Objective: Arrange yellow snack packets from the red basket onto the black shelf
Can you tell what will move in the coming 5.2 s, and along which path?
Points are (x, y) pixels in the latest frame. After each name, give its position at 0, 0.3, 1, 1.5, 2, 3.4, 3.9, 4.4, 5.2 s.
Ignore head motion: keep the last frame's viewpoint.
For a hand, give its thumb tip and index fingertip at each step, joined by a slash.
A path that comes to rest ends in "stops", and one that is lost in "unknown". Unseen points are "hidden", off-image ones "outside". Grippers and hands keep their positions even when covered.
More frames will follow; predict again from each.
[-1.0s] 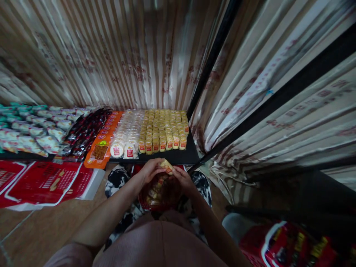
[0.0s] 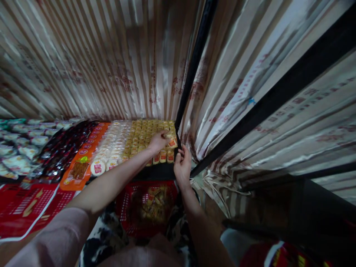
yellow snack packet: (171, 140) (178, 134) (176, 139) (176, 138) hidden (174, 141) stops
yellow snack packet: hidden hidden hidden hidden hidden (142, 208) (146, 204) (143, 205) (147, 192)
left hand: (170, 139)/(170, 132) (178, 134)/(179, 131) (176, 140)/(176, 138) stops
right hand: (179, 153)/(182, 144) (181, 145)/(181, 140) (178, 146)/(178, 143) (177, 144)/(176, 140) unknown

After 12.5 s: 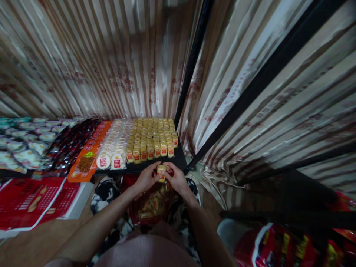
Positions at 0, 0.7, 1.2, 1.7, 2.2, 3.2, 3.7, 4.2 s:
yellow snack packet: (161, 173) (179, 139) (178, 141) (178, 143) (177, 145) stops
left hand: (160, 175)/(161, 163) (178, 139)/(179, 135) (178, 141)/(179, 138) (178, 142)/(179, 138) (176, 141)/(178, 139) (145, 191)/(147, 192) unknown
right hand: (162, 172)/(163, 165) (180, 152)/(184, 142) (179, 154)/(181, 145) (178, 154)/(177, 146) (178, 156)/(175, 147) (155, 182)/(152, 179) unknown

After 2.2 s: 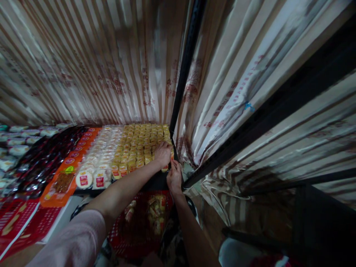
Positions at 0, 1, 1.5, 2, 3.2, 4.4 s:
yellow snack packet: hidden hidden hidden (136, 221) (163, 170) (172, 153)
left hand: (170, 152)/(172, 150) (134, 213)/(136, 213) unknown
right hand: (172, 170)/(170, 159) (144, 203)/(142, 198) unknown

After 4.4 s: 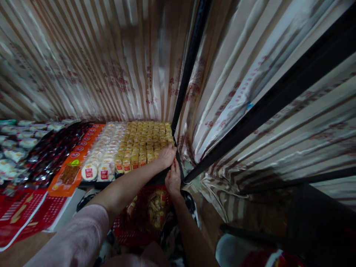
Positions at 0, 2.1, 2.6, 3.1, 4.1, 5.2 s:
yellow snack packet: hidden hidden (135, 211) (136, 204) (151, 189) (167, 151)

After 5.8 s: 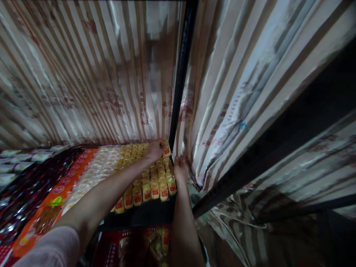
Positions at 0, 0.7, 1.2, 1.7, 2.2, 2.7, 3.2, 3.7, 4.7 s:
left hand: (165, 146)/(166, 142) (167, 142)/(168, 138) (169, 147)/(172, 143) (170, 151)/(170, 149) unknown
right hand: (177, 158)/(175, 159) (170, 155)/(168, 152) (166, 156)/(167, 152) (166, 157)/(168, 153) (166, 157)/(166, 153) (166, 157)/(166, 153) (175, 155)/(173, 153) (182, 168)/(179, 163) (173, 186)/(172, 179)

